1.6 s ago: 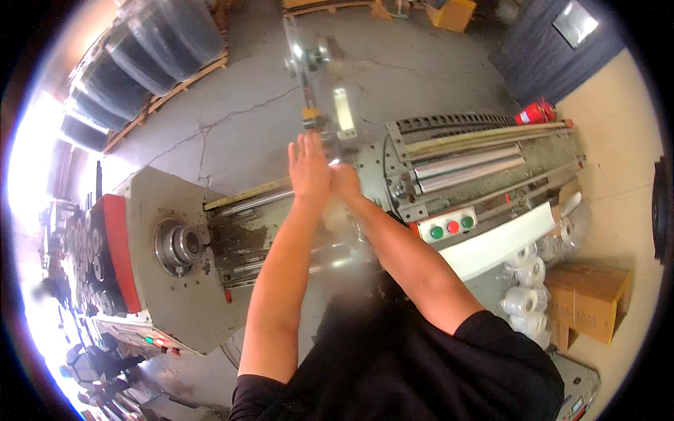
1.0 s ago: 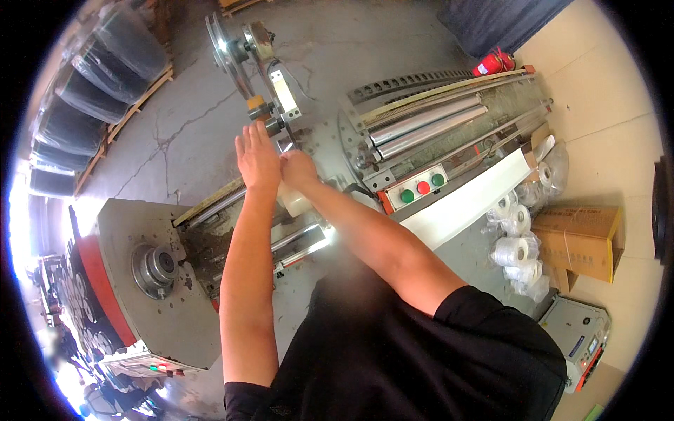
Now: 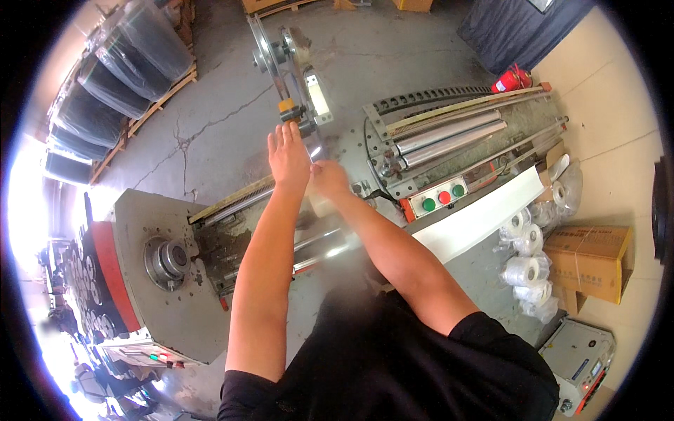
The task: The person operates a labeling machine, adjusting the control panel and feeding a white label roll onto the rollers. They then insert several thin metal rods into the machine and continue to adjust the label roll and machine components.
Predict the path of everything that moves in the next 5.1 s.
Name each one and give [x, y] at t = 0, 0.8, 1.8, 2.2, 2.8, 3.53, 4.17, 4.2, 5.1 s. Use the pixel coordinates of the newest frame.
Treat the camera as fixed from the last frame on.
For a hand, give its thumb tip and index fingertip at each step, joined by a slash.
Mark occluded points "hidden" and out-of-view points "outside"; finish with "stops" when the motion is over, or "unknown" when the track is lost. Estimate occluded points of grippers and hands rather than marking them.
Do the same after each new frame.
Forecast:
round feed reel with clear flanges: [266, 53] [266, 53] [266, 53] [266, 53] [266, 53] [266, 53] [168, 117] [169, 115] [175, 121]
left hand: [301, 153]/[291, 123] [300, 139]/[295, 119] [317, 172]/[318, 173] [318, 185]/[320, 185] [336, 187]/[336, 184] [251, 229]/[251, 226] [251, 252]/[256, 252] [251, 252]/[256, 252] [219, 191]/[226, 193]
right hand: [313, 165]/[312, 170] [322, 172]/[321, 176] [335, 223]/[331, 220] [482, 139]/[482, 136] [511, 119]/[509, 116] [471, 129]/[475, 122] [154, 136]/[143, 132] [153, 132]/[144, 127] [149, 110]/[135, 104]

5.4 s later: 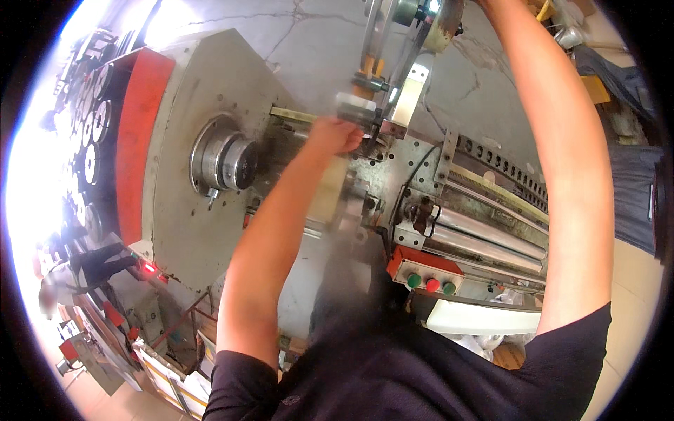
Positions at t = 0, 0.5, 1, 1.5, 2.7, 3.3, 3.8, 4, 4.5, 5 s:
round feed reel with clear flanges: [381, 19] [374, 26] [375, 11] [426, 1] stops
left hand: [353, 123]/[355, 128] [348, 132]/[353, 133] [350, 126]/[353, 129] [357, 128]/[358, 133] [352, 134]/[365, 103] [360, 129]/[370, 98] [367, 134]/[378, 99] [367, 135]/[379, 101] [374, 140]/[387, 104] [379, 142]/[393, 108]
right hand: outside outside outside [416, 290]/[440, 274] [352, 117]/[355, 121] [361, 134]/[358, 137] [366, 141]/[361, 144] [365, 143]/[361, 147] [373, 150]/[367, 151] [374, 156]/[371, 153]

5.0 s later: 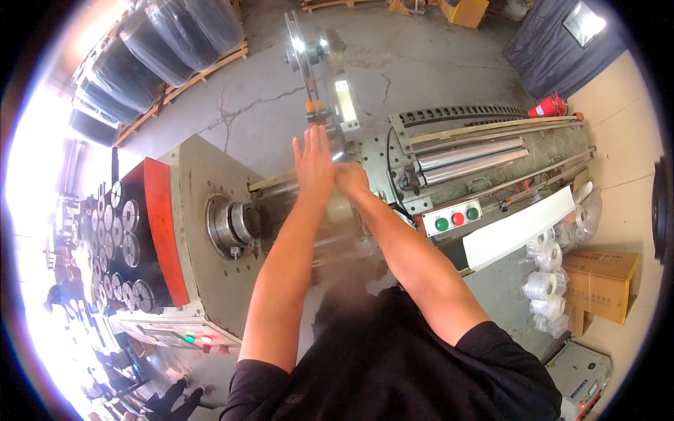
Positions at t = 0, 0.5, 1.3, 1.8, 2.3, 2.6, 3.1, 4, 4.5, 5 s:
left hand: [328, 156]/[320, 127] [329, 152]/[325, 126] [334, 148]/[330, 125] [338, 149]/[336, 122] stops
right hand: [332, 169]/[330, 170] [338, 172]/[338, 175] [342, 174]/[343, 176] [348, 174]/[347, 177] [353, 181]/[349, 178] [356, 181]/[352, 179] [356, 183]/[355, 183] [362, 188]/[362, 189] [367, 192]/[366, 192] [370, 190]/[364, 190]

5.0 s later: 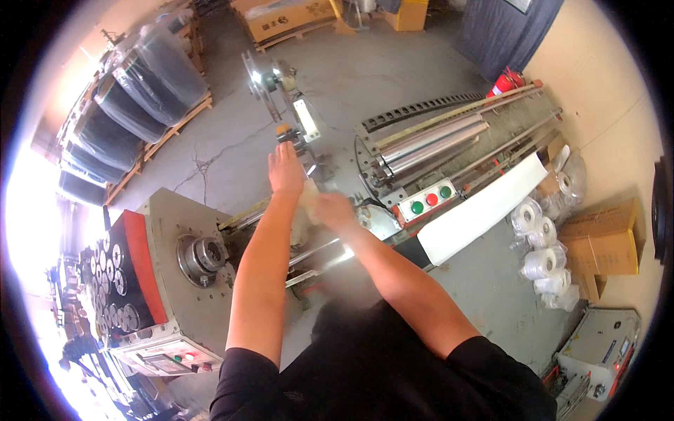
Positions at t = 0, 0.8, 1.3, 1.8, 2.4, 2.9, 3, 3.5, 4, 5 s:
left hand: [290, 162]/[287, 141] [310, 183]/[312, 186] [314, 192]/[315, 195] [299, 178]/[286, 157] [303, 168]/[291, 145] unknown
right hand: [316, 204]/[314, 205] [382, 207]/[384, 190] [341, 176]/[339, 166] [306, 171]/[305, 177] [307, 178]/[312, 179] [316, 178]/[316, 180] [317, 178]/[317, 180] [323, 177]/[322, 181] [328, 177]/[327, 183] [333, 173]/[332, 178]

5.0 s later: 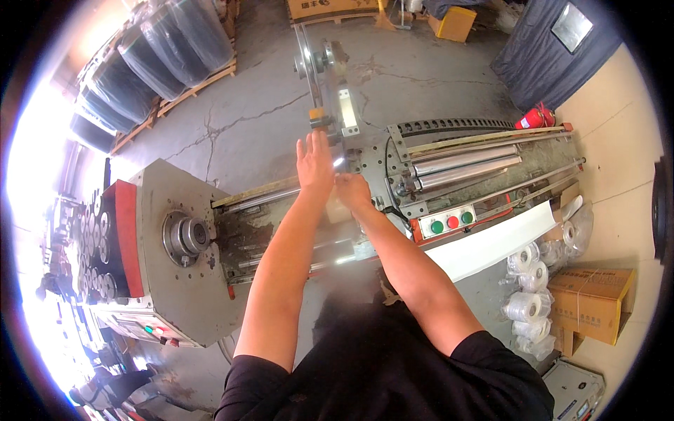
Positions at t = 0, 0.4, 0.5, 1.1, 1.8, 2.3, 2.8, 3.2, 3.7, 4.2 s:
left hand: [327, 170]/[319, 132] [326, 155]/[323, 130] [326, 154]/[324, 130] [331, 153]/[329, 130] [336, 152]/[334, 128] [340, 148]/[338, 126] [343, 147]/[341, 125] [348, 149]/[346, 124] [351, 147]/[348, 123] [355, 141]/[354, 121]
right hand: [335, 178]/[334, 181] [342, 180]/[339, 183] [343, 180]/[339, 186] [348, 183]/[345, 187] [353, 183]/[351, 189] [358, 183]/[355, 189] [359, 187]/[360, 186] [364, 188]/[364, 187] [370, 189]/[367, 190] [377, 189]/[373, 191]

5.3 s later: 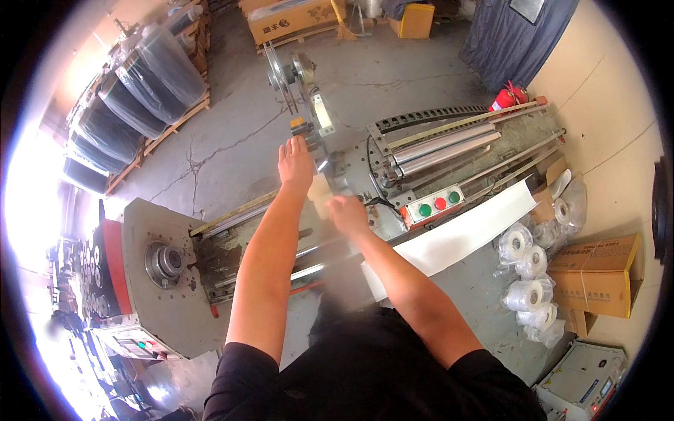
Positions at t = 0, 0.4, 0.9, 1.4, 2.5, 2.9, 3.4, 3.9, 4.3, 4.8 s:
thin metal rod: hidden hidden hidden hidden [346, 214] [361, 213] [369, 199] [377, 244] [375, 255] [391, 257]
left hand: [303, 156]/[298, 136] [305, 153]/[303, 136] [311, 159]/[306, 142] [334, 175]/[335, 178] [347, 219]/[352, 220] [349, 190]/[358, 189] [375, 211]/[383, 211] [402, 278]/[405, 273] [357, 236]/[368, 235] [364, 250]/[368, 247]
right hand: [332, 202]/[328, 207] [338, 205]/[334, 213] [343, 209]/[339, 217] [357, 213]/[350, 218] [343, 197]/[342, 202] [365, 221]/[363, 225] [361, 172]/[357, 178] [352, 208]/[345, 211] [383, 282]/[379, 284] [416, 267]/[412, 268]

